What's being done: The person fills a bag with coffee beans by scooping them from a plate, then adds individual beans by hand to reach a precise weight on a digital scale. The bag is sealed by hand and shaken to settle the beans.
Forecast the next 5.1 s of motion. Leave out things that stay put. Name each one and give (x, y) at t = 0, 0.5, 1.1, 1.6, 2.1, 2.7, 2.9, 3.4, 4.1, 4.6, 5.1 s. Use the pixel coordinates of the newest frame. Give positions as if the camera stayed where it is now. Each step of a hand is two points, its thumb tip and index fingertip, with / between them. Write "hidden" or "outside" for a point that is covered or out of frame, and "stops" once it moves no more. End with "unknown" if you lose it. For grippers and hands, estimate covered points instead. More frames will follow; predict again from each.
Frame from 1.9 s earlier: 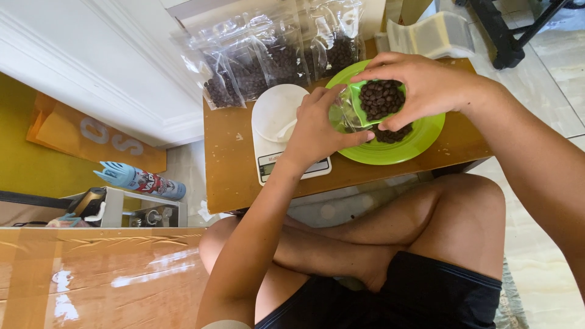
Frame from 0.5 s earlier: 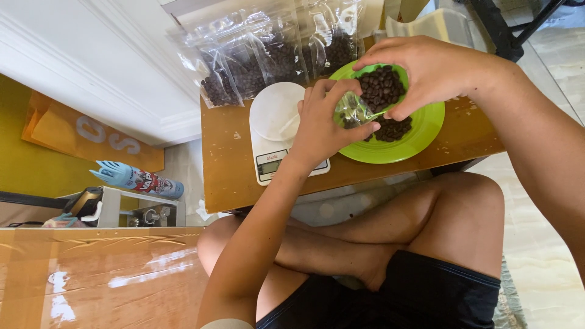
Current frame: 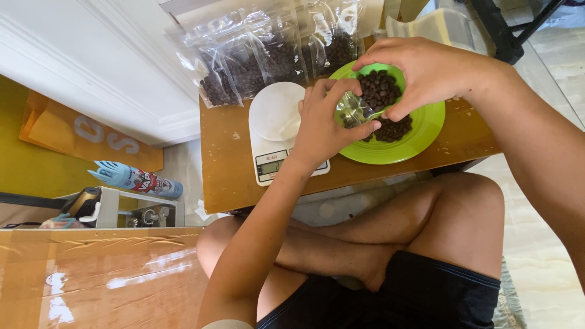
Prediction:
small green square bowl: (378, 88) (376, 90) (378, 87) (378, 86) (375, 84) (374, 83) (374, 83) (372, 81) (370, 79) (368, 77) (366, 75)
clear plastic zip bag: (353, 111) (348, 106) (350, 103) (349, 103) (349, 103) (348, 102) stops
left hand: (374, 127)/(360, 94) (373, 128)/(342, 69) (374, 125)/(343, 65) (374, 125)/(342, 66) (374, 124)/(340, 68) (375, 123)/(346, 71) (375, 122)/(345, 71) (375, 120)/(344, 71) (373, 117)/(341, 71) (374, 115)/(341, 70) (372, 112)/(336, 67)
right hand: (394, 117)/(358, 69) (392, 119)/(356, 73) (394, 118)/(364, 77) (395, 115)/(367, 75) (394, 115)/(363, 67) (394, 114)/(356, 60) (393, 113)/(356, 59) (393, 112)/(355, 53) (389, 111)/(352, 51) (388, 107)/(351, 50) (385, 103)/(348, 47)

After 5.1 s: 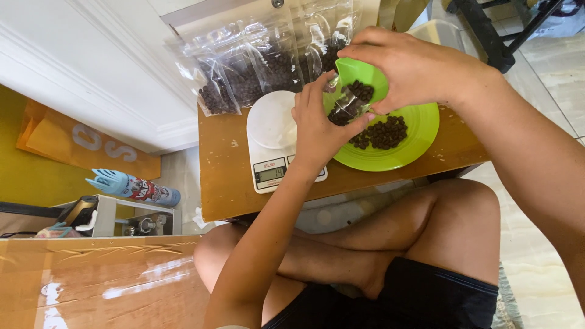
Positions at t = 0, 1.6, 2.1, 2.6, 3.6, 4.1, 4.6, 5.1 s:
small green square bowl: (362, 81) (369, 101) (369, 112) stops
clear plastic zip bag: (343, 105) (280, 84) (282, 86) (300, 87) (298, 88) (299, 88) (295, 94) (293, 103)
left hand: (369, 118)/(333, 73) (313, 73)/(248, 49) (308, 74)/(255, 55) (326, 74)/(281, 58) (334, 77)/(267, 48) (333, 79)/(268, 51) (330, 86)/(261, 55) (329, 94)/(262, 66)
right hand: (381, 109)/(345, 54) (371, 126)/(370, 72) (352, 234)/(344, 232) (346, 208)/(346, 211) (349, 285)/(353, 281) (353, 288)/(355, 281) (378, 194)/(367, 179) (376, 137)/(364, 115)

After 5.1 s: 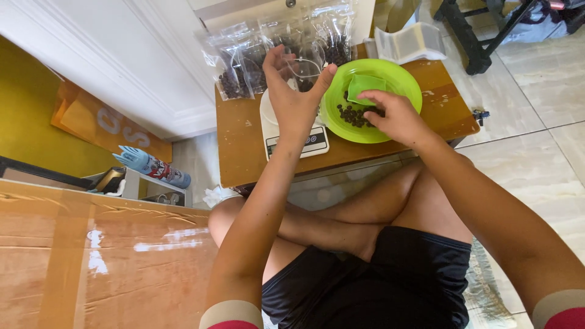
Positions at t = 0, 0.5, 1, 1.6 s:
small green square bowl: (367, 90) (361, 86) (313, 70) (286, 87)
clear plastic zip bag: (304, 79) (299, 77) (277, 35) (271, 34)
left hand: (333, 70)/(280, 48) (330, 67)/(275, 43) (310, 20)/outside (301, 15)/outside
right hand: (370, 117)/(360, 98) (359, 111)/(359, 64) (311, 96)/(308, 57) (296, 94)/(293, 68)

